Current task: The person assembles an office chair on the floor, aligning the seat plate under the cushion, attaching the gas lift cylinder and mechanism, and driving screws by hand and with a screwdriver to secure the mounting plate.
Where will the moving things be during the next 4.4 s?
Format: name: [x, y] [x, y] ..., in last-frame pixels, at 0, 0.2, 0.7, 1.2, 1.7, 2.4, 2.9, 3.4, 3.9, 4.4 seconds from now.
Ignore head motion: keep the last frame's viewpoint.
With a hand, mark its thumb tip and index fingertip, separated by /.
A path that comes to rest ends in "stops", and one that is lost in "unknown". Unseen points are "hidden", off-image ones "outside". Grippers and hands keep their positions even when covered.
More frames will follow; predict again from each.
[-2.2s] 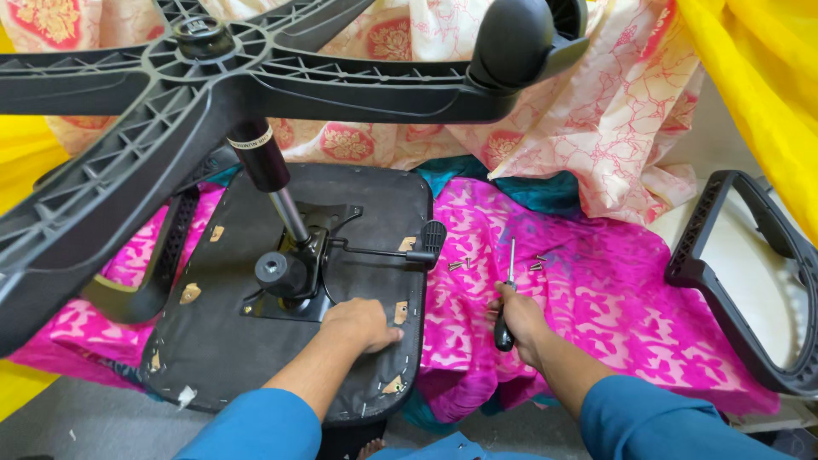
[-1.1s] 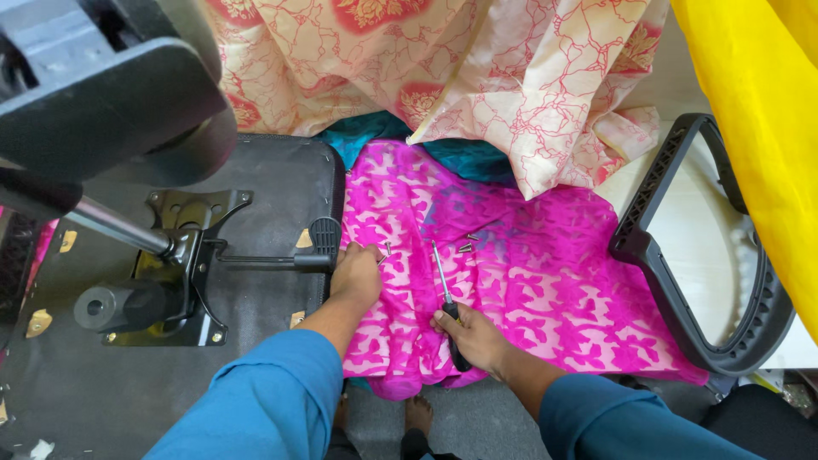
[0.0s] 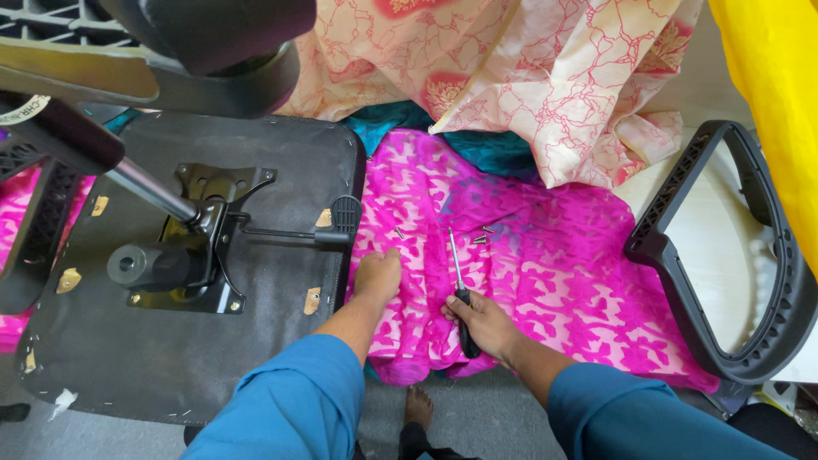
black-handled screwdriver: [463, 296] [462, 298] [459, 282] [348, 283] [298, 279] [133, 306] [74, 350] [36, 325] [39, 307] [67, 272]
small metal screw: hidden hidden [342, 283] [267, 315] [217, 327] [148, 343] hidden hidden hidden outside
black office chair with wheeled base: [160, 198] [160, 198] [160, 198] [160, 198] [160, 198] [141, 208] [141, 197] [140, 198] [177, 198] [44, 206]
left hand: [394, 251]/[392, 265] [403, 255]/[393, 265] [358, 277]/[361, 277] [252, 304]/[266, 304] [214, 353]/[223, 334] [140, 354]/[154, 337] [114, 363]/[127, 338] [94, 361]/[114, 344] [110, 342]/[124, 341] outside/[17, 245]
right hand: [450, 297]/[443, 310] [450, 300]/[444, 311] [447, 279]/[442, 296] [372, 305]/[354, 269] [301, 288]/[299, 255] [126, 325]/[123, 295] [68, 365]/[58, 327] [17, 338]/[28, 302] [17, 328]/[40, 291] [43, 258]/[79, 229]

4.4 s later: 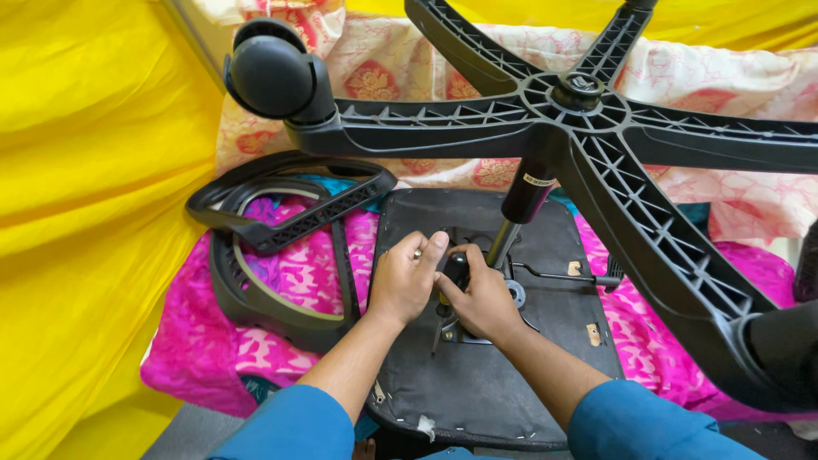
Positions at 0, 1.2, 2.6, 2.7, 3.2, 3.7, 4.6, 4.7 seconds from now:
black-handled screwdriver: [449, 291] [438, 242] [454, 242] [453, 241] [445, 237] [446, 235] [458, 217] [464, 215]
small metal screw: [417, 254] hidden hidden hidden [374, 286] [396, 255] [450, 240] [453, 240]
left hand: [440, 240]/[427, 269] [427, 136]/[442, 188] [380, 294]/[390, 294] [374, 292]/[384, 285] [377, 290]/[383, 274] [397, 261]/[406, 252] [451, 243]/[456, 237] [453, 243]/[460, 239]
right hand: [436, 279]/[452, 258] [420, 238]/[443, 226] [444, 241]/[461, 224] [444, 242]/[461, 224] [434, 237]/[452, 219] [435, 234]/[453, 218] [449, 218]/[472, 202] [456, 214]/[480, 198]

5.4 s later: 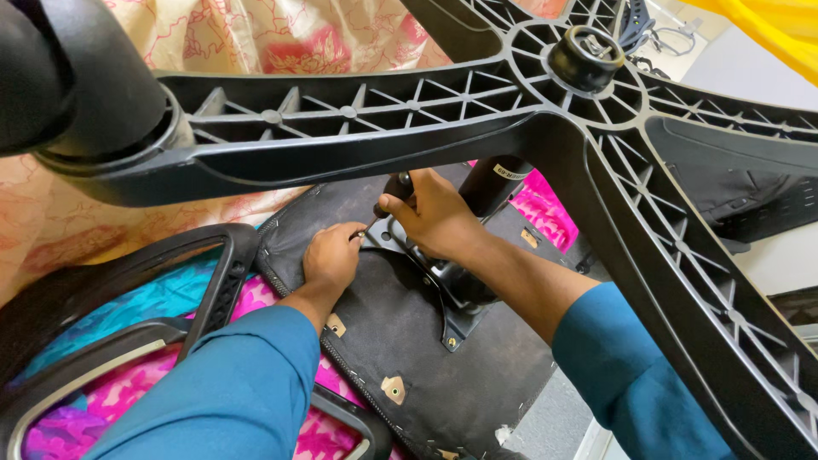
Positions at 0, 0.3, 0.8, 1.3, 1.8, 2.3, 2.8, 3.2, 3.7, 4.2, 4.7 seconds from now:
black-handled screwdriver: [387, 204] [389, 203] [389, 202] [380, 201] [378, 203] [371, 207] [367, 212] [368, 219] [368, 205] [369, 208] [385, 207]
left hand: [360, 236]/[365, 228] [363, 236]/[367, 225] [364, 236]/[367, 225] [364, 235]/[366, 225] [365, 235]/[365, 225] [362, 240]/[362, 223] [361, 232]/[337, 200] [341, 205]/[332, 178] [365, 200]/[350, 182] [358, 201]/[350, 201] [382, 199]/[384, 195]
right hand: [382, 200]/[394, 199] [385, 197]/[401, 190] [385, 196]/[407, 190] [376, 201]/[389, 194] [372, 186]/[381, 183] [372, 192]/[373, 179] [382, 201]/[356, 175] [364, 201]/[359, 167] [372, 213]/[366, 186] [372, 223]/[364, 195] [383, 219]/[376, 190]

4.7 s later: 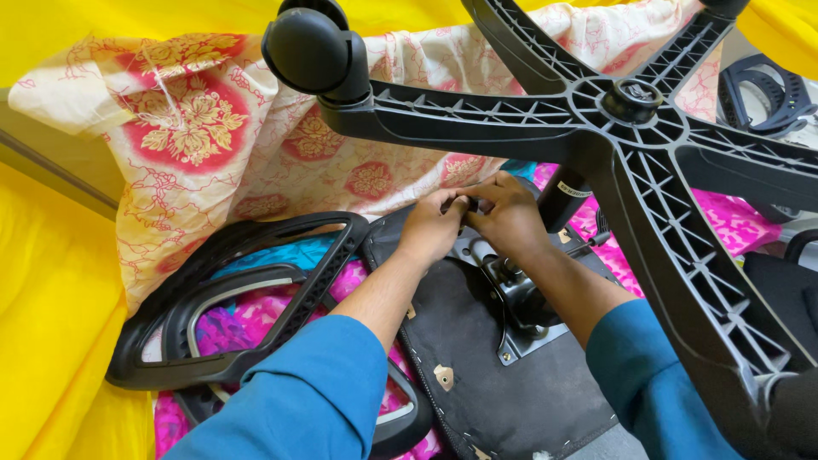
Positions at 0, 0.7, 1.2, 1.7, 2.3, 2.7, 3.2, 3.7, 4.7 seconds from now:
black-handled screwdriver: [465, 207] [473, 207] [454, 213] [455, 210] [455, 210] [453, 210] [447, 207] stops
left hand: [463, 200]/[467, 201] [472, 199]/[474, 195] [423, 257]/[417, 242] [431, 276]/[424, 255] [440, 255]/[439, 237] [442, 240]/[444, 236] [447, 244]/[441, 243] [449, 243]/[448, 237] [449, 240]/[446, 237]
right hand: [461, 215]/[460, 191] [466, 217]/[464, 191] [469, 206]/[458, 180] [469, 203]/[458, 179] [469, 210]/[454, 192] [458, 213]/[454, 193] [449, 203]/[448, 184] [455, 209]/[446, 188] [443, 210]/[439, 187]

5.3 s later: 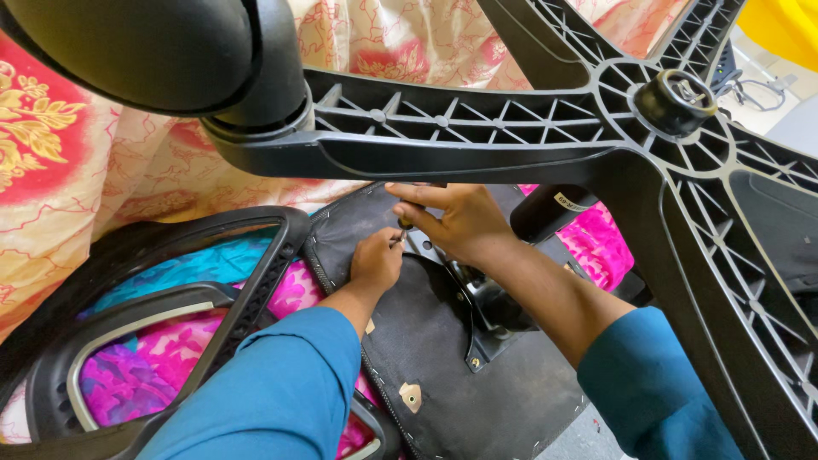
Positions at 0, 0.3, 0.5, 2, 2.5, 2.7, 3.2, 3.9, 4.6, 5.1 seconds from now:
black-handled screwdriver: [406, 218] [404, 215] [404, 221] [401, 213] [408, 212] [414, 214] [410, 226] [416, 229] [425, 224] [426, 211]
left hand: [402, 242]/[401, 236] [401, 247]/[400, 237] [404, 248]/[404, 238] [378, 202]/[386, 204] [407, 186]/[417, 202] [408, 194]/[409, 209] [376, 277]/[362, 256] [379, 303]/[367, 276] [397, 258]/[393, 237] [402, 237]/[400, 229]
right hand: [403, 216]/[393, 188] [409, 207]/[396, 184] [400, 215]/[391, 189] [400, 214]/[393, 186] [401, 225]/[400, 163] [402, 219]/[402, 184] [417, 219]/[406, 188] [420, 223]/[410, 194] [454, 226]/[425, 211] [446, 215]/[430, 187]

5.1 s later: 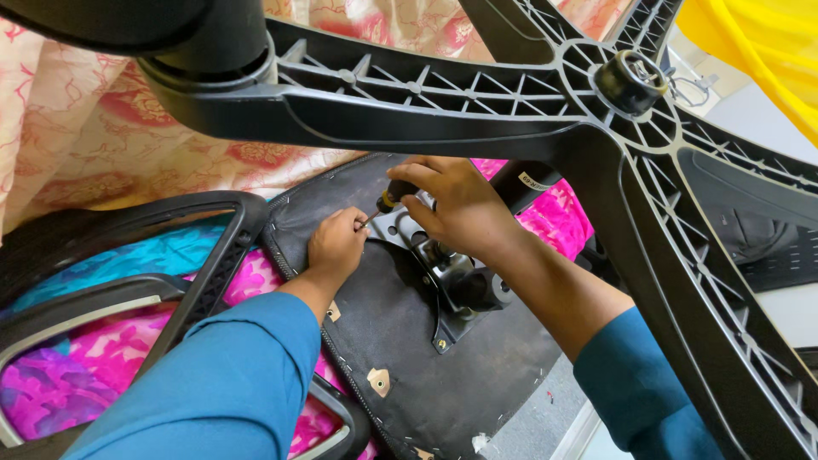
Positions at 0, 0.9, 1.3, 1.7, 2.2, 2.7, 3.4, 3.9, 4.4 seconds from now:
left hand: [366, 229]/[363, 220] [363, 225]/[362, 209] [370, 226]/[365, 214] [364, 225]/[369, 213] [370, 226]/[364, 220] [363, 224]/[363, 207] [368, 229]/[364, 210] [358, 230]/[366, 210] [402, 214]/[369, 187]
right hand: [408, 204]/[391, 175] [393, 196]/[407, 178] [391, 181]/[389, 158] [384, 189]/[377, 156] [381, 189]/[397, 165] [390, 196]/[366, 154] [366, 193]/[382, 168] [377, 197]/[377, 172] [382, 193]/[412, 186]

